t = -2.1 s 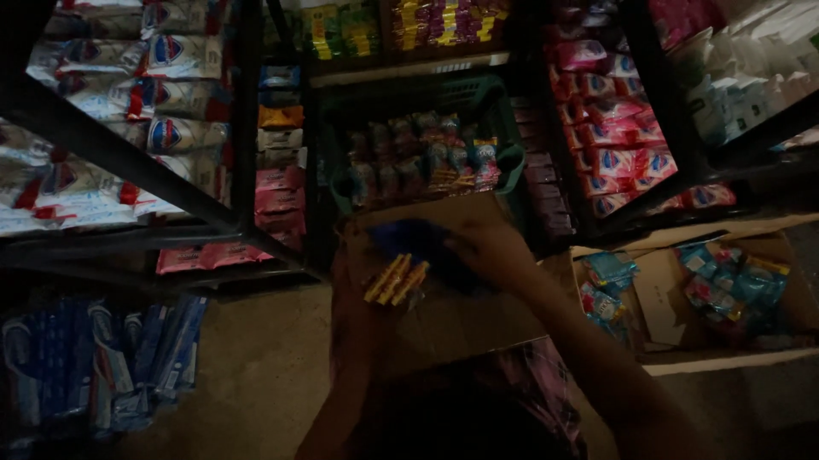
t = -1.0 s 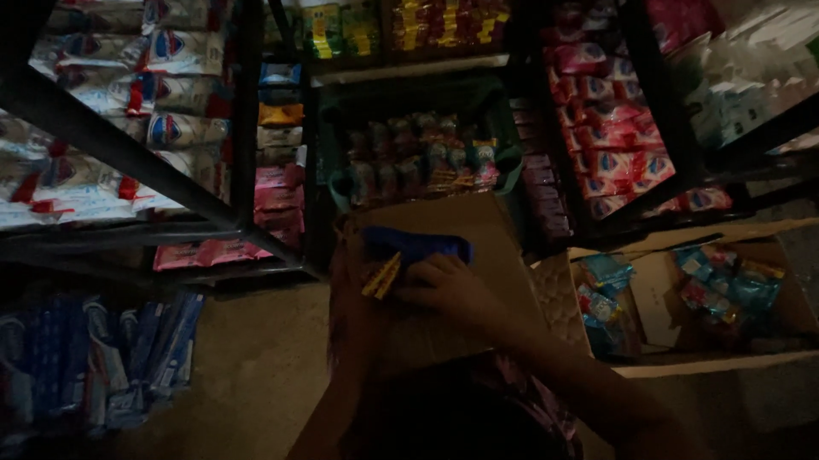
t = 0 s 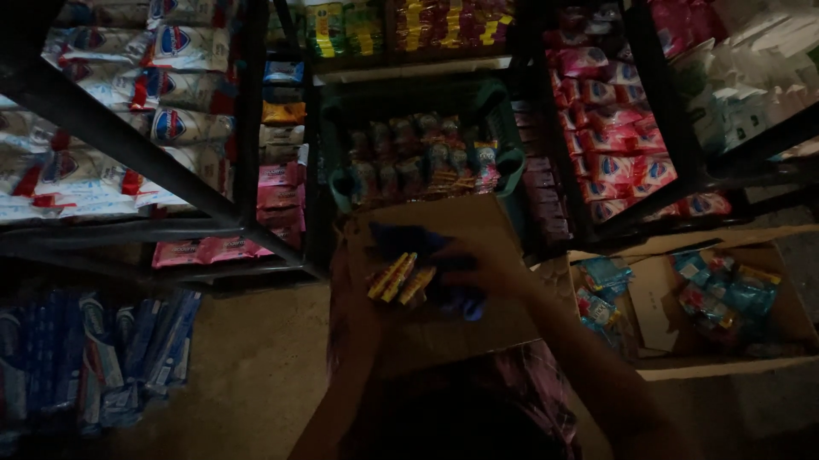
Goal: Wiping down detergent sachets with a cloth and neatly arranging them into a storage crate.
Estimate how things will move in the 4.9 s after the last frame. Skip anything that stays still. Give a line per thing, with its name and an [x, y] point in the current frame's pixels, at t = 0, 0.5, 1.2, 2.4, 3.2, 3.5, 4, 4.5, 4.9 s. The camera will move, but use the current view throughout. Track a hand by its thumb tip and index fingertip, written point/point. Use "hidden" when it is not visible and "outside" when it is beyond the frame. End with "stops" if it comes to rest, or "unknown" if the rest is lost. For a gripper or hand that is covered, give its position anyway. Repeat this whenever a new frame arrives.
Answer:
blue cloth: [429, 259] [394, 248] [395, 247] [434, 255] [398, 251] [431, 249] [418, 248] [424, 243] [417, 243]
bunch of blue Downy sachets with yellow edges: [398, 280] [391, 284] [395, 284] [411, 287] [416, 296] [404, 286] [380, 283] [386, 269] [390, 275]
left hand: [367, 272]/[347, 237] [409, 296]/[356, 230] [407, 292]/[370, 241] [372, 260]/[356, 234] [417, 294]/[393, 272] [383, 287]/[360, 248] [405, 298]/[353, 244] [404, 292]/[350, 239] [411, 294]/[347, 236]
right hand: [440, 275]/[439, 251] [438, 288]/[414, 260] [418, 298]/[418, 276] [449, 234]/[461, 222] [440, 302]/[427, 274] [453, 260]/[465, 261] [420, 298]/[405, 283] [431, 305]/[412, 291] [450, 297]/[430, 277]

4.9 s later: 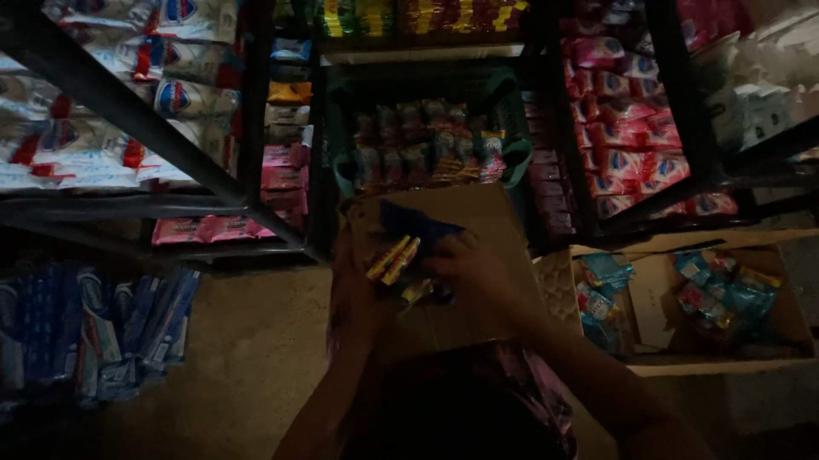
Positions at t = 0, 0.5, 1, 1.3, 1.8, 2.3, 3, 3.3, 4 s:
blue cloth: [422, 233] [402, 232] [413, 234] [407, 232] [410, 224] [435, 242] [441, 258] [423, 224] [451, 259]
bunch of blue Downy sachets with yellow edges: [395, 263] [387, 274] [381, 279] [408, 277] [403, 274] [412, 277] [404, 281] [412, 285] [413, 283]
left hand: [416, 283]/[353, 222] [408, 273]/[359, 217] [418, 277]/[369, 208] [427, 282]/[364, 213] [419, 286]/[381, 225] [408, 278]/[394, 235] [391, 253]/[391, 239] [393, 245]/[380, 225] [400, 239]/[394, 221]
right hand: [453, 288]/[434, 268] [426, 273]/[408, 246] [420, 302]/[400, 276] [436, 287]/[427, 260] [432, 279]/[412, 273] [458, 270]/[447, 252] [447, 250]/[442, 218] [424, 267]/[416, 247] [525, 187]/[485, 176]

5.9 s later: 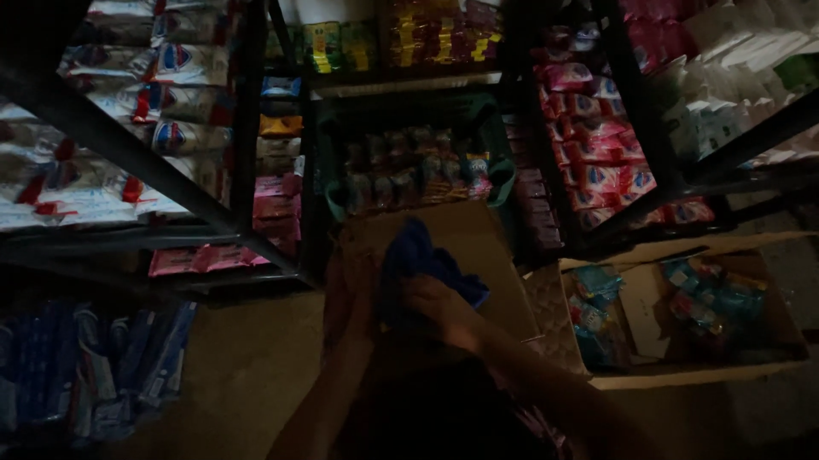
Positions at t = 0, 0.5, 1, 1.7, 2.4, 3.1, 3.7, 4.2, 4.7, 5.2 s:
blue cloth: [426, 268] [440, 270] [438, 269] [441, 283] [440, 271] stops
bunch of blue Downy sachets with yellow edges: [383, 296] [403, 303] [405, 308] [403, 294] [413, 307] stops
left hand: [378, 259]/[372, 252] [381, 266]/[371, 258] [382, 268]/[374, 249] [382, 273]/[349, 241] [398, 277]/[369, 256] [390, 245]/[367, 248] [410, 253]/[356, 239] [423, 295]/[375, 261] [427, 309]/[407, 282] [391, 256]/[361, 246]
right hand: [454, 317]/[416, 299] [460, 267]/[466, 262] [405, 291]/[398, 272] [428, 328]/[424, 317] [407, 272]/[404, 270] [422, 272]/[433, 251] [429, 271]/[425, 269] [406, 275]/[414, 268] [437, 263]/[432, 278] [418, 281]/[418, 274]

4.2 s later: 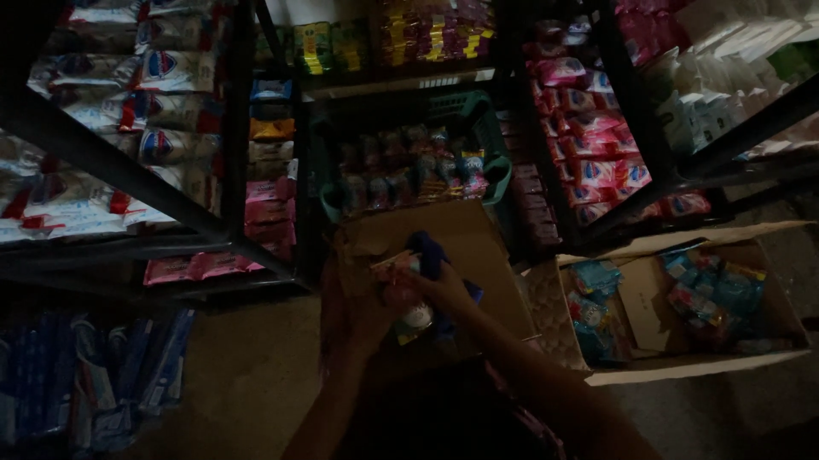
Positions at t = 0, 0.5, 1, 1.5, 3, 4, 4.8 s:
bunch of blue Downy sachets with yellow edges: [406, 298] [405, 300] [406, 300] [406, 302] [400, 282] [372, 313] [371, 296]
left hand: [412, 290]/[364, 258] [418, 304]/[398, 278] [377, 253]/[349, 243] [382, 283]/[342, 247] [396, 296]/[341, 262] [337, 296]/[329, 278] [358, 289]/[336, 286]
right hand: [397, 271]/[405, 263] [428, 257]/[424, 272] [408, 277]/[409, 269] [422, 302]/[430, 274] [419, 308]/[425, 274] [378, 320]/[391, 283] [379, 302]/[398, 246]

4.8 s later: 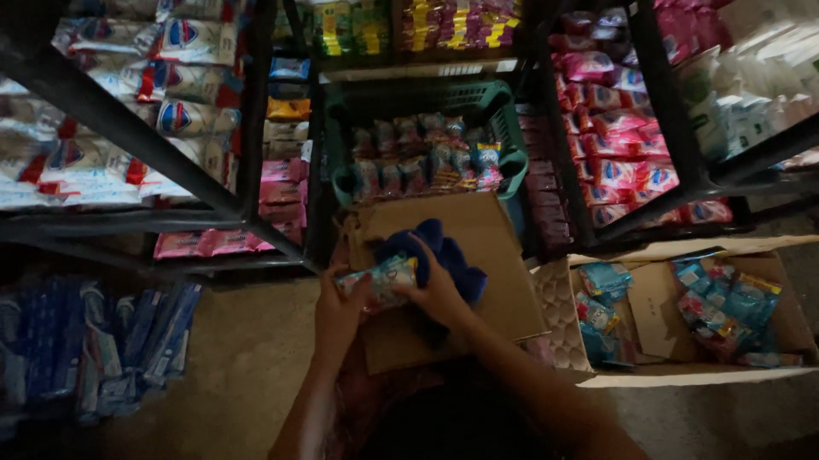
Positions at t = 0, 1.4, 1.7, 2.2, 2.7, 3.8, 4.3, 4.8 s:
blue cloth: [439, 264] [441, 261] [440, 261] [438, 262] [427, 261] [425, 255] [424, 258] [412, 254]
bunch of blue Downy sachets with yellow edges: [381, 284] [375, 281] [376, 281] [379, 284] [371, 283] [369, 287] [376, 284] [345, 281]
left hand: [369, 276]/[346, 272] [334, 279]/[333, 264] [351, 269]/[337, 266] [344, 265]/[342, 273] [337, 274]/[339, 289] [340, 277]/[342, 288] [337, 282]/[341, 290] [324, 279]/[342, 279]
right hand: [389, 291]/[411, 235] [389, 275]/[406, 248] [395, 274]/[415, 241] [399, 265]/[403, 257] [422, 260]/[416, 242] [395, 270]/[389, 248] [420, 255]/[419, 244] [357, 290]/[354, 271]

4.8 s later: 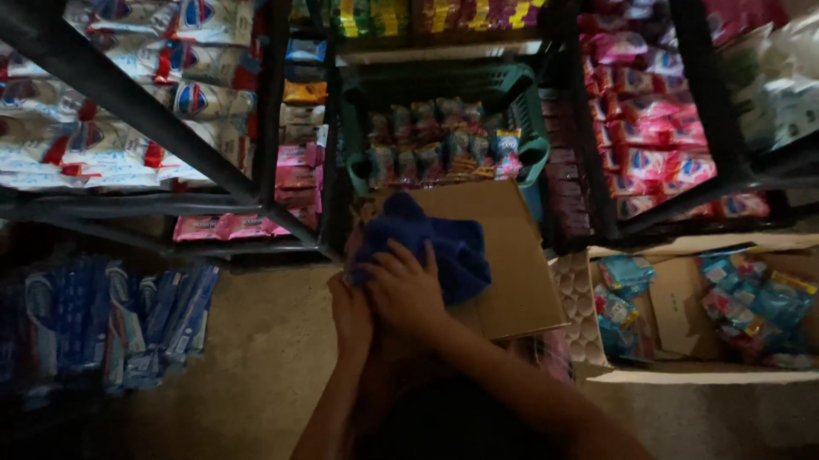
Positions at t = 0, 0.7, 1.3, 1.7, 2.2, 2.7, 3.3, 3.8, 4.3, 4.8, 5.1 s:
blue cloth: [425, 249] [440, 252] [429, 253] [442, 254] [448, 257] [433, 248] [442, 260] [428, 239] [438, 239] [422, 245] [421, 240]
bunch of blue Downy sachets with yellow edges: [357, 275] [383, 279] [371, 297] [383, 285] [387, 275] [381, 281] [395, 252] [394, 269] [393, 287] [375, 309] [377, 292]
left hand: [336, 272]/[354, 272] [350, 272]/[350, 280] [338, 271]/[355, 276] [358, 272]/[356, 282] [348, 275]/[354, 283] [358, 269]/[357, 278] [381, 270]/[386, 265] [392, 333]/[398, 319] [411, 311]/[395, 288] [400, 306]/[357, 264] [401, 310]/[353, 262]
right hand: [368, 284]/[366, 265] [410, 255]/[407, 243] [378, 286]/[370, 266] [404, 266]/[400, 242] [426, 269]/[424, 251] [403, 269]/[398, 244] [459, 250]/[454, 249] [383, 286]/[379, 270] [411, 257]/[405, 244] [371, 284]/[372, 268] [377, 275]/[380, 262]

